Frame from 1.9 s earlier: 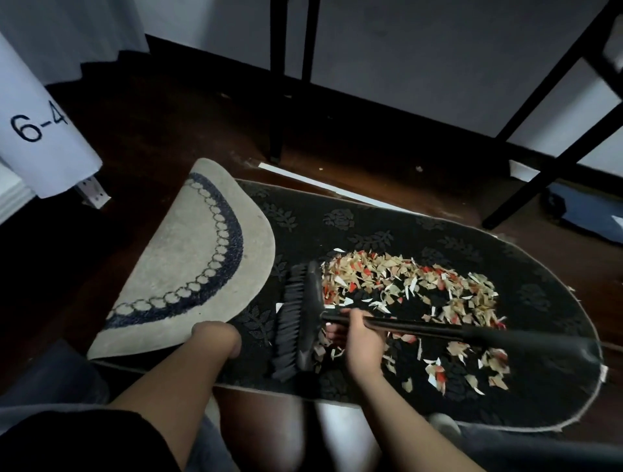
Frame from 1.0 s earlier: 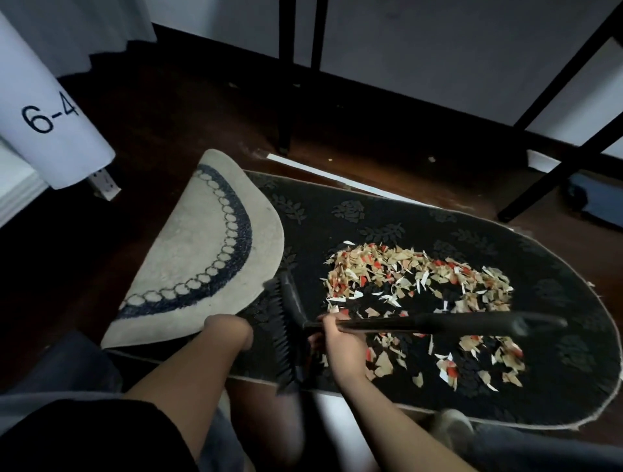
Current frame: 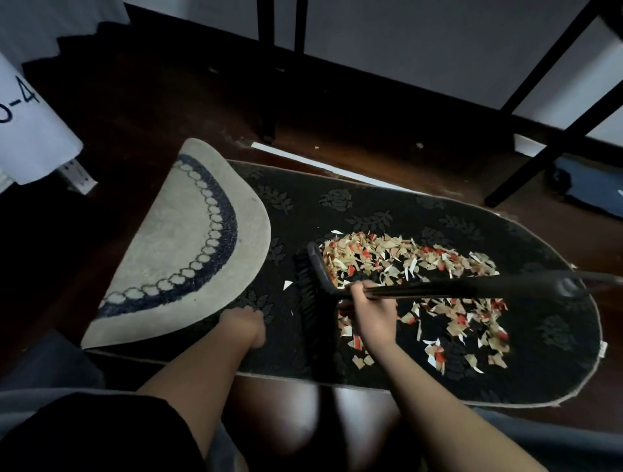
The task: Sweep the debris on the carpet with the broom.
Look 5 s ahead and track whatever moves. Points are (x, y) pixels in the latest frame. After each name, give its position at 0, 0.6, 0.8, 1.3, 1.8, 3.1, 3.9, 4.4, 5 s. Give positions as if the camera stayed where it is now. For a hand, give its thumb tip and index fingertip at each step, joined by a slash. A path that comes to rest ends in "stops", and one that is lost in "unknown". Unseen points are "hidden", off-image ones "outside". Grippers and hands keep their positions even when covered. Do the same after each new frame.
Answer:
black hand broom: (414, 290) (413, 292) (415, 286) (415, 290) (396, 282) (429, 300) (449, 311) (419, 310) (386, 296)
left hand: (259, 329)/(254, 306) (262, 339)/(259, 310) (261, 339)/(256, 315) (255, 340)/(250, 319) (257, 340)/(251, 318) (279, 350)/(269, 336) (277, 348)/(270, 330) (275, 347)/(269, 330) (267, 349)/(258, 336)
right hand: (353, 284)/(341, 298) (356, 279)/(345, 289) (358, 287)/(347, 294) (359, 277)/(347, 290) (342, 280)/(332, 294) (361, 309)/(354, 316) (382, 296)/(375, 306) (353, 300)/(352, 311) (323, 295)/(323, 304)

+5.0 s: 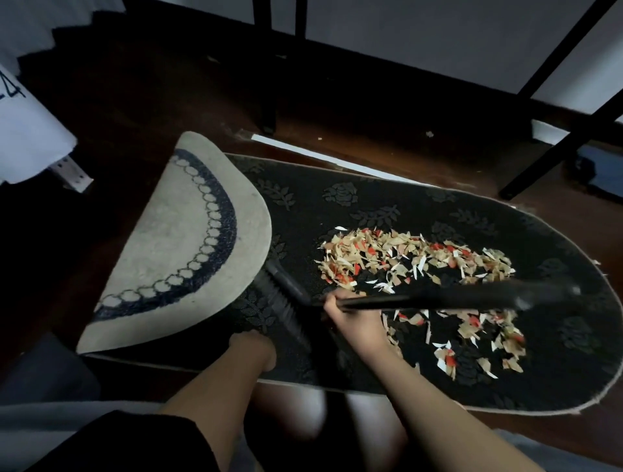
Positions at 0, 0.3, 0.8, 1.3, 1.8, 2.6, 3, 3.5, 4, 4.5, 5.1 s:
black hand broom: (391, 302) (395, 294) (415, 298) (413, 300) (403, 301) (390, 280) (380, 281) (401, 272) (370, 258) (362, 265) (379, 269)
left hand: (265, 355)/(257, 339) (263, 356)/(254, 340) (263, 353)/(255, 337) (256, 352)/(252, 337) (250, 352)/(246, 336) (247, 349)/(241, 335) (235, 343)/(233, 332) stops
right hand: (323, 300)/(323, 310) (331, 285)/(330, 298) (351, 284)/(342, 294) (357, 279)/(345, 289) (345, 280)/(331, 291) (329, 271)/(310, 286) (322, 288)/(309, 304) (346, 283)/(346, 305) (316, 285)/(320, 309) (308, 287)/(309, 311) (320, 289)/(317, 311)

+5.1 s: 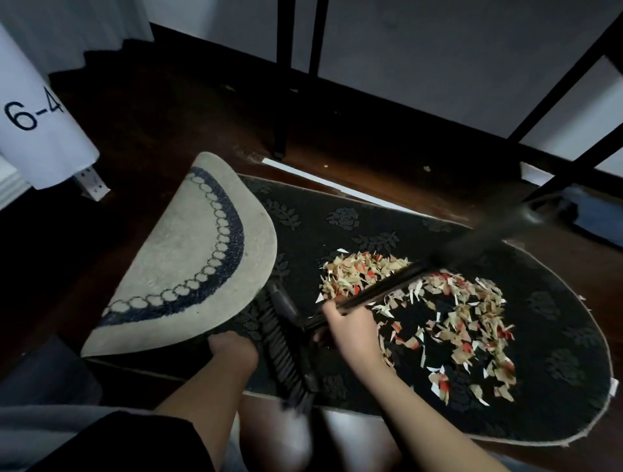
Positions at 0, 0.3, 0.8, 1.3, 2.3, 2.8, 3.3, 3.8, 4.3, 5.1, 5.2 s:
black hand broom: (383, 288) (380, 290) (377, 296) (380, 297) (397, 302) (383, 297) (460, 322) (472, 317) (423, 308) (439, 309) (463, 318)
pile of paper scraps: (421, 308) (421, 308) (421, 308) (421, 308) (421, 308) (421, 308) (445, 307) stops
left hand: (242, 354)/(236, 345) (238, 354)/(233, 349) (241, 351)/(235, 345) (253, 335)/(246, 309) (244, 348)/(236, 321) (249, 342)/(241, 320) (269, 337)/(261, 319) (280, 335)/(274, 312) stops
right hand: (327, 304)/(323, 325) (328, 292)/(323, 308) (321, 299)/(305, 319) (318, 294)/(307, 309) (352, 287)/(340, 296) (325, 290)/(317, 305) (413, 305)/(401, 316) (415, 297)/(400, 305) (376, 292)/(367, 302) (393, 292)/(381, 301) (415, 297)/(401, 307)

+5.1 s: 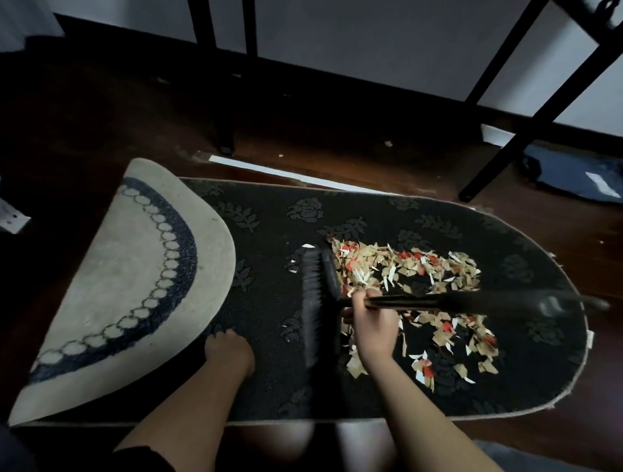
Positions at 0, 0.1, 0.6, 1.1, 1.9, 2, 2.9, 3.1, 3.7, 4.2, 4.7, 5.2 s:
black hand broom: (411, 302) (436, 309) (371, 300) (423, 309) (418, 307) (389, 299) (426, 323) (451, 327) (456, 320) (358, 248) (414, 268) (386, 261)
pile of paper scraps: (411, 290) (416, 294) (416, 294) (416, 294) (416, 294) (416, 294) (416, 294) (424, 299) (425, 296) (410, 291) stops
left hand: (243, 355)/(234, 332) (244, 353)/(236, 330) (244, 355)/(234, 333) (246, 352)/(238, 329) (244, 349)/(236, 329) (245, 350)/(236, 330) (250, 356)/(247, 327) (254, 354)/(247, 331) (255, 351)/(247, 331) (255, 328)/(245, 307) (250, 328)/(244, 306) (249, 333)/(241, 309)
right hand: (360, 290)/(349, 302) (384, 292)/(370, 306) (319, 293)/(311, 309) (357, 291)/(348, 298) (353, 291)/(341, 302) (326, 296)/(316, 308) (368, 311)/(362, 322) (395, 304)/(384, 318) (398, 303)/(387, 315) (309, 249)/(299, 265) (365, 256)/(353, 269) (340, 255)/(329, 270)

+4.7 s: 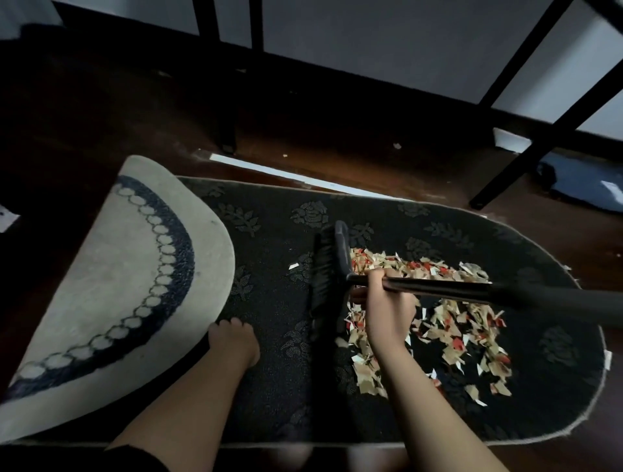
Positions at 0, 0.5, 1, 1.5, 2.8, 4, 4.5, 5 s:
black hand broom: (430, 287) (398, 276) (363, 280) (435, 287) (446, 308) (399, 281) (478, 300) outside
left hand: (248, 343)/(242, 318) (246, 348)/(238, 322) (245, 344)/(237, 323) (245, 345)/(239, 324) (246, 346)/(241, 324) (250, 348)/(241, 321) (260, 340)/(259, 307) (329, 324)/(309, 286)
right hand: (376, 271)/(362, 285) (347, 269)/(335, 284) (305, 276)/(298, 291) (376, 272)/(361, 289) (384, 290)/(371, 302) (339, 274)/(324, 290) (404, 289)/(386, 305) (512, 296)/(482, 318)

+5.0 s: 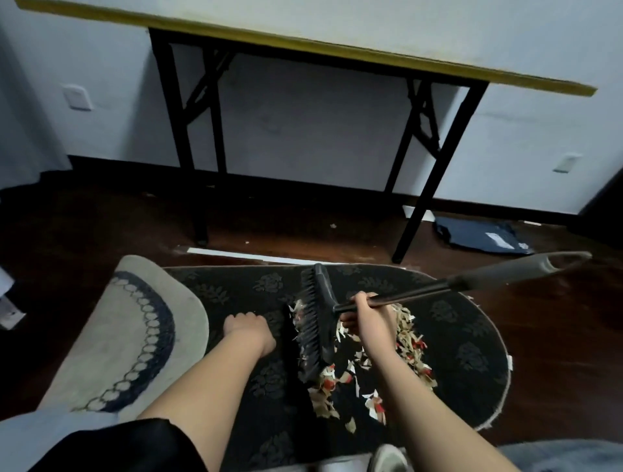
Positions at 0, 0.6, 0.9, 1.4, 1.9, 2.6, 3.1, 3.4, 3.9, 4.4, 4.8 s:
black hand broom: (411, 294) (480, 291) (485, 298) (464, 316) (476, 297) (461, 297) (442, 310) (458, 297) (440, 294) (459, 284) (452, 295)
pile of paper scraps: (360, 350) (360, 350) (360, 350) (360, 350) (355, 341) (352, 342) (345, 345) stops
left hand: (269, 333)/(257, 315) (315, 332)/(305, 309) (345, 332)/(333, 308) (343, 337)/(332, 315) (343, 339)/(329, 317) (337, 342)/(324, 320) (327, 341)/(313, 320) (315, 355)/(292, 334) (311, 361)/(291, 342) (310, 364)/(293, 347) (309, 362)/(292, 347)
right hand: (357, 292)/(345, 307) (435, 295)/(426, 311) (452, 299)/(446, 312) (440, 314)/(436, 321) (435, 300)/(430, 310) (420, 301)/(418, 311) (408, 308)/(403, 315) (420, 297)/(416, 305) (404, 297)/(400, 303) (430, 289)/(427, 299) (415, 301)/(408, 305)

